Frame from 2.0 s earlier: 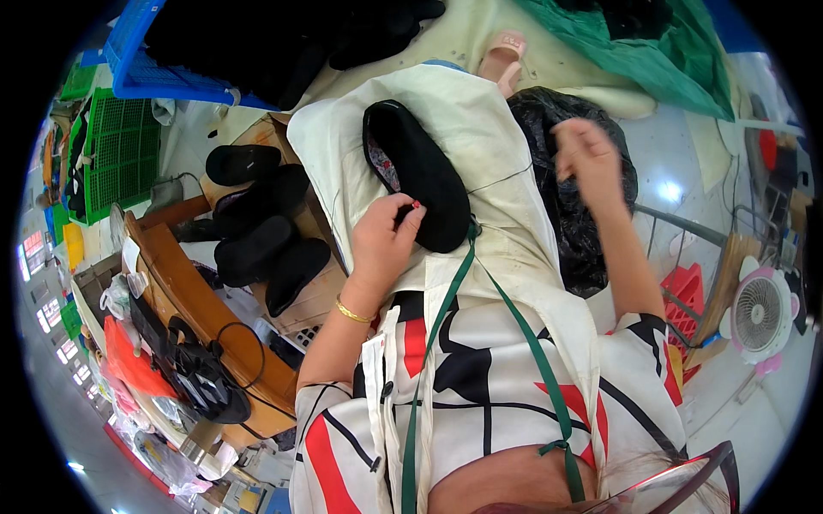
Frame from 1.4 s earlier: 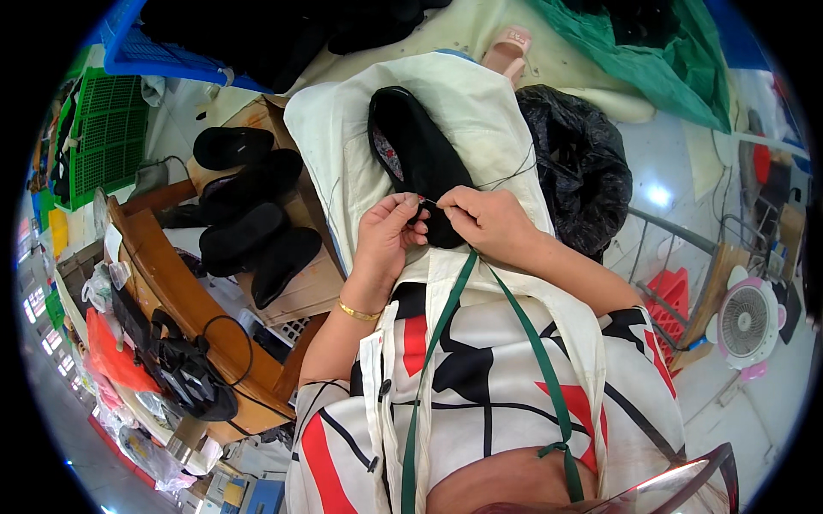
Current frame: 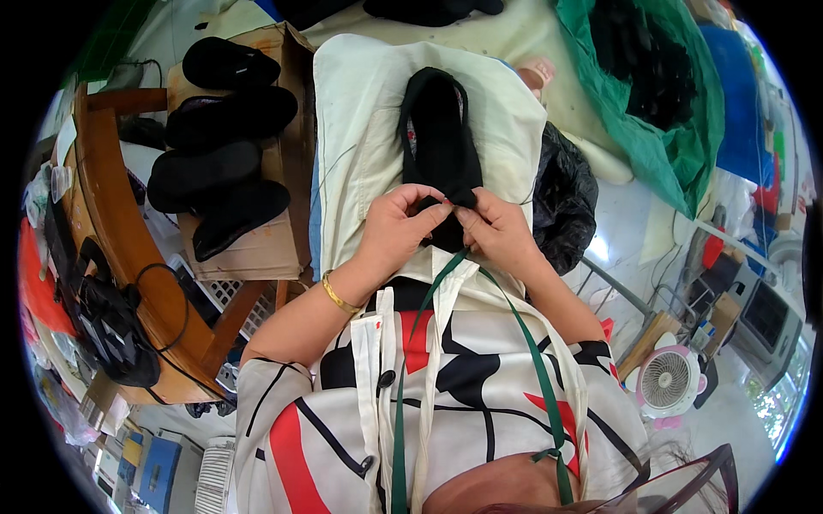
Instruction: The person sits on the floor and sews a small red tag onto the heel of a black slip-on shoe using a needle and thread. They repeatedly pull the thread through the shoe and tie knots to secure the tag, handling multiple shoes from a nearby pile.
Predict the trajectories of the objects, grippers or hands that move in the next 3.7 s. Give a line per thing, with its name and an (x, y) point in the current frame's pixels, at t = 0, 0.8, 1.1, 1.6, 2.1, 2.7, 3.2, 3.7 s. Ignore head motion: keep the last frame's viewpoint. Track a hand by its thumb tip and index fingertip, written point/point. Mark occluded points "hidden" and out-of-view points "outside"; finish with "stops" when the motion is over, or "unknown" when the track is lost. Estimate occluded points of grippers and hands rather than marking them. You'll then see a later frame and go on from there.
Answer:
black slip-on shoe: (440, 154) (436, 153) (421, 162) (428, 162) (428, 170) (428, 166) stops
sewing needle with black thread: (457, 207) (448, 196) (438, 179) (438, 206) (691, 206) (626, 182) (421, 215) (421, 215)
left hand: (446, 209)/(446, 200) (441, 216)/(435, 202) (418, 214)/(414, 199) (417, 217)/(419, 206) (403, 237)/(412, 223) (402, 229)/(412, 215) (396, 235)/(414, 226) (397, 235)/(413, 226)
right hand: (460, 213)/(457, 211) (456, 189)/(453, 185) (440, 193)/(437, 185) (446, 200)/(449, 197) (730, 211)/(727, 212) (646, 173)/(650, 162) (437, 225)/(432, 215) (436, 222)/(431, 214)

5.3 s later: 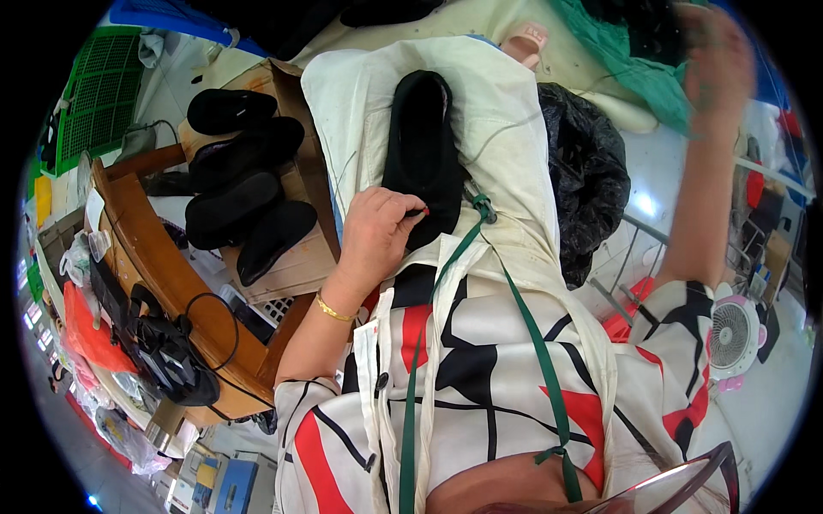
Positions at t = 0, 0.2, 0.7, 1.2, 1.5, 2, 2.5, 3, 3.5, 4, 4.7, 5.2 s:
black slip-on shoe: (423, 157) (422, 155) (423, 152) (422, 152) (421, 151) (422, 151) (421, 150) (421, 151) (421, 151) (421, 150) (421, 142) (420, 138)
sewing needle with black thread: hidden (452, 145) (431, 207) (428, 206) (424, 206) (426, 208) (425, 207) (422, 206) (426, 207) (425, 208) (424, 200) (412, 197)
left hand: (416, 216)/(417, 206) (416, 216)/(412, 205) (413, 220)/(412, 213) (412, 221)/(414, 213) (411, 222)/(413, 214) (402, 227)/(409, 208) (402, 225)/(409, 210) (411, 220)/(407, 211) stops

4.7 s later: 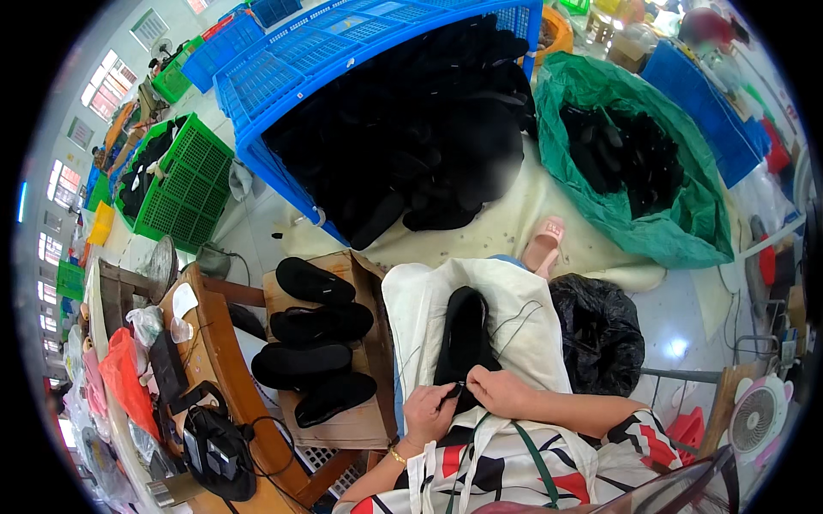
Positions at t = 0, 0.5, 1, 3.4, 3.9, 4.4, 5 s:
black slip-on shoe: (465, 341) (465, 337) (468, 339) (436, 339) (424, 346) (431, 347) (435, 347)
sewing needle with black thread: (465, 383) (457, 380) (455, 384) hidden (658, 214) (441, 305) (435, 312)
left hand: (455, 396)/(452, 387) (456, 400)/(459, 389) (455, 405)/(463, 393) (396, 364)/(381, 355) (391, 282)/(385, 283) (415, 332)/(407, 327) (415, 324)/(410, 323)

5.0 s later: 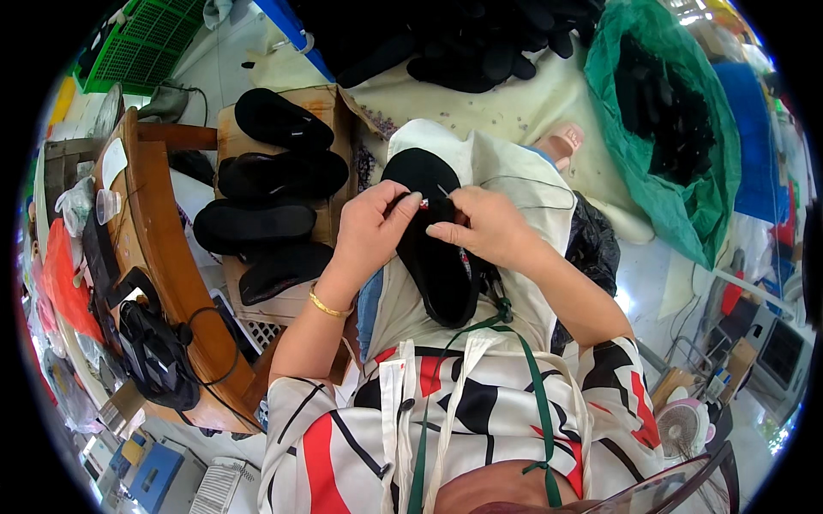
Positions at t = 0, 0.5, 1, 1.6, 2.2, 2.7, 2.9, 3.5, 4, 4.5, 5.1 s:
sewing needle with black thread: (444, 191) (497, 193) (451, 212) (532, 239) (505, 237) (421, 211) (422, 213) (418, 203) (421, 205) (421, 206) (423, 200)
left hand: (416, 203)/(408, 199) (430, 223)/(421, 197) (423, 212)/(414, 189) (429, 209)/(411, 192) (433, 189)/(403, 187) (407, 196)/(404, 197) (407, 197)/(403, 198) (407, 195)/(405, 205) (408, 196)/(407, 203) (403, 195)/(405, 201) (414, 199)/(413, 202)
right hand: (441, 224)/(457, 217) (492, 209)/(506, 211) (479, 186)/(469, 205) (529, 242)/(536, 245) (515, 246)/(510, 234) (436, 228)/(432, 225) (438, 227)/(432, 225) (432, 228)/(436, 219) (438, 220)/(441, 216) (438, 227)/(439, 217) (436, 210)/(439, 194)

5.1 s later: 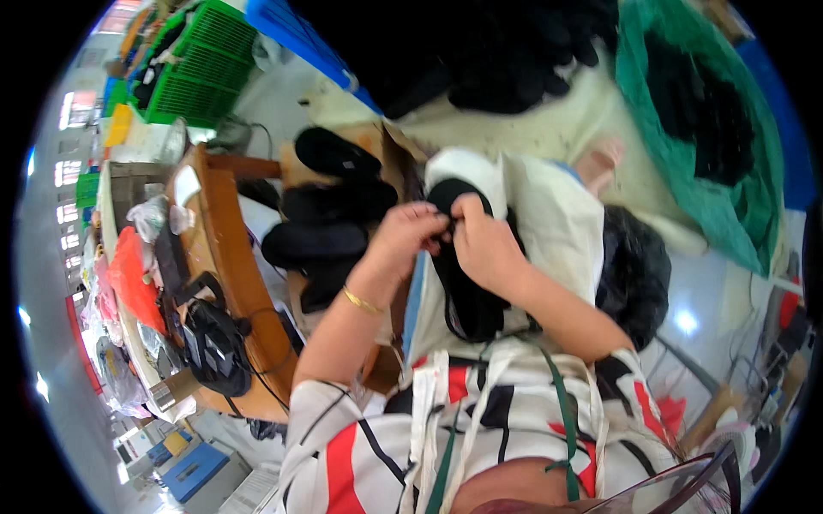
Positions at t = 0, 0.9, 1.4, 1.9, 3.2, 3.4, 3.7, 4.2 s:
black slip-on shoe: (463, 263) (464, 258) (467, 258) (464, 259) (469, 299) (475, 320) (473, 324) (483, 317)
sewing needle with black thread: (451, 217) (465, 203) (743, 237) (492, 220) (520, 286) (521, 313) (534, 286) (600, 306)
left hand: (445, 217)/(444, 220) (447, 217)/(448, 224) (452, 213)/(451, 219) (444, 235)/(450, 213) (486, 254)/(501, 236) (494, 276)/(501, 265) (489, 276)/(502, 261) (508, 296)/(496, 300)
right hand: (464, 226)/(466, 212) (475, 190)/(475, 199) (759, 231)/(757, 233) (506, 220)/(503, 213) (545, 268)/(534, 282) (532, 297)/(526, 310) (541, 292)/(543, 290) (601, 306)/(605, 304)

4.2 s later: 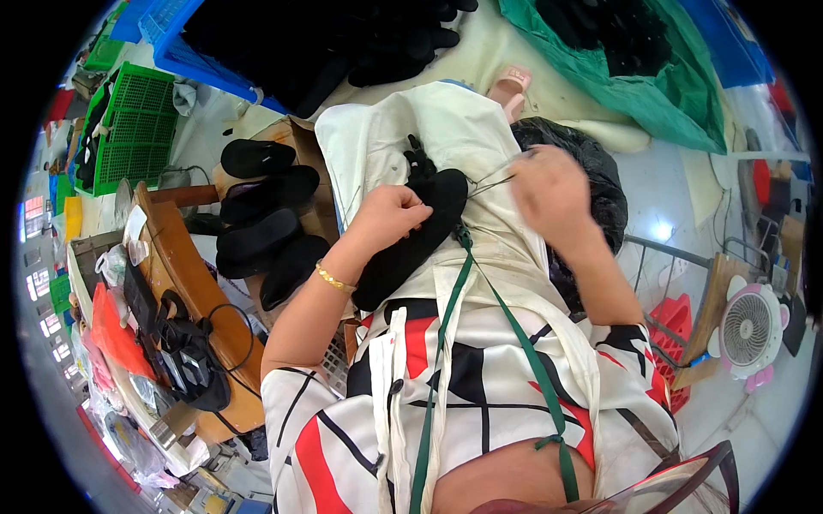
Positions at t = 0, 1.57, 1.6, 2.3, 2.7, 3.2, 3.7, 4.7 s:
sewing needle with black thread: (511, 176) (625, 146) (630, 149) (626, 149) (637, 139) (448, 217) (427, 196) (648, 149)
left hand: (427, 212)/(419, 221) (403, 207)/(404, 213) (403, 208)/(404, 214) (415, 200)/(399, 191) (412, 201)/(401, 181) (434, 208)/(429, 219) (421, 212)/(420, 219) (426, 208)/(421, 208)
right hand: (513, 178)/(513, 170) (637, 139)/(638, 143) (640, 142)/(641, 145) (649, 147)/(647, 148) (641, 141)/(642, 136) (457, 223)/(463, 216) (441, 198)/(442, 195) (672, 140)/(667, 142)

